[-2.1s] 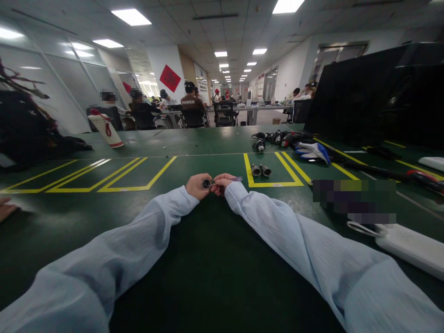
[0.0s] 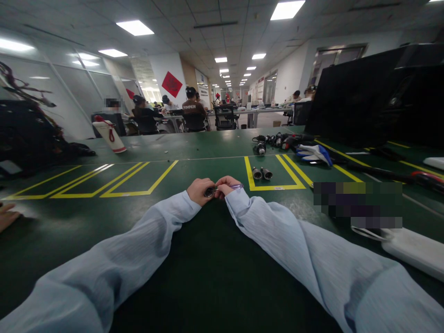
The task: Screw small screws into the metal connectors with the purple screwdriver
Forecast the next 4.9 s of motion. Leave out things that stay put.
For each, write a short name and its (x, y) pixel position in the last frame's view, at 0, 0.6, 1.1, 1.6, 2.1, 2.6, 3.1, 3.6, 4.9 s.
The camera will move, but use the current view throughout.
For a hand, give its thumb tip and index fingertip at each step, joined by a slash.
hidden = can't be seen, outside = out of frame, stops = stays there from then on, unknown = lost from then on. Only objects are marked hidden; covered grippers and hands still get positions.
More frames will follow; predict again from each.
left hand: (215, 193)/(214, 192) (214, 194)/(213, 185) (213, 194)/(213, 182) (210, 192)/(210, 179) (209, 191)/(209, 178) (209, 188)/(208, 181) (207, 188)/(208, 182) (205, 188)/(209, 182) (209, 186)/(209, 180)

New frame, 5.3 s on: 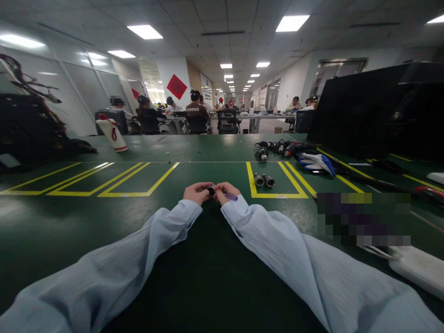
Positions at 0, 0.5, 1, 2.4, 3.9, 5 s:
left hand: (213, 191)/(213, 184) (214, 192)/(213, 184) (214, 192)/(213, 184) (213, 191)/(213, 187) (220, 201)/(219, 188) (216, 201)/(212, 200)
right hand: (217, 191)/(214, 190) (219, 191)/(215, 191) (220, 191)/(217, 190) (219, 191)/(215, 190) (224, 188)/(223, 187) (217, 194)/(214, 194)

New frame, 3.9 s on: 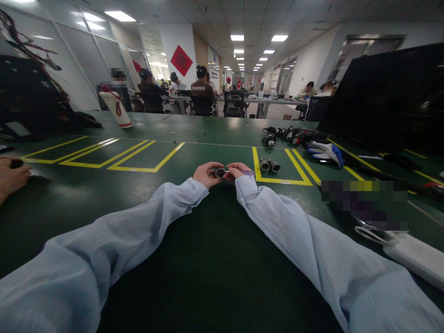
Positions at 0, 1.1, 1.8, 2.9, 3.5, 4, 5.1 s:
metal connector: (219, 173) (213, 177) stops
left hand: (224, 181)/(224, 168) (220, 180)/(216, 179) (218, 185)/(215, 184) (219, 181)/(216, 181) stops
right hand: (229, 169)/(228, 167) (222, 174)/(218, 173) stops

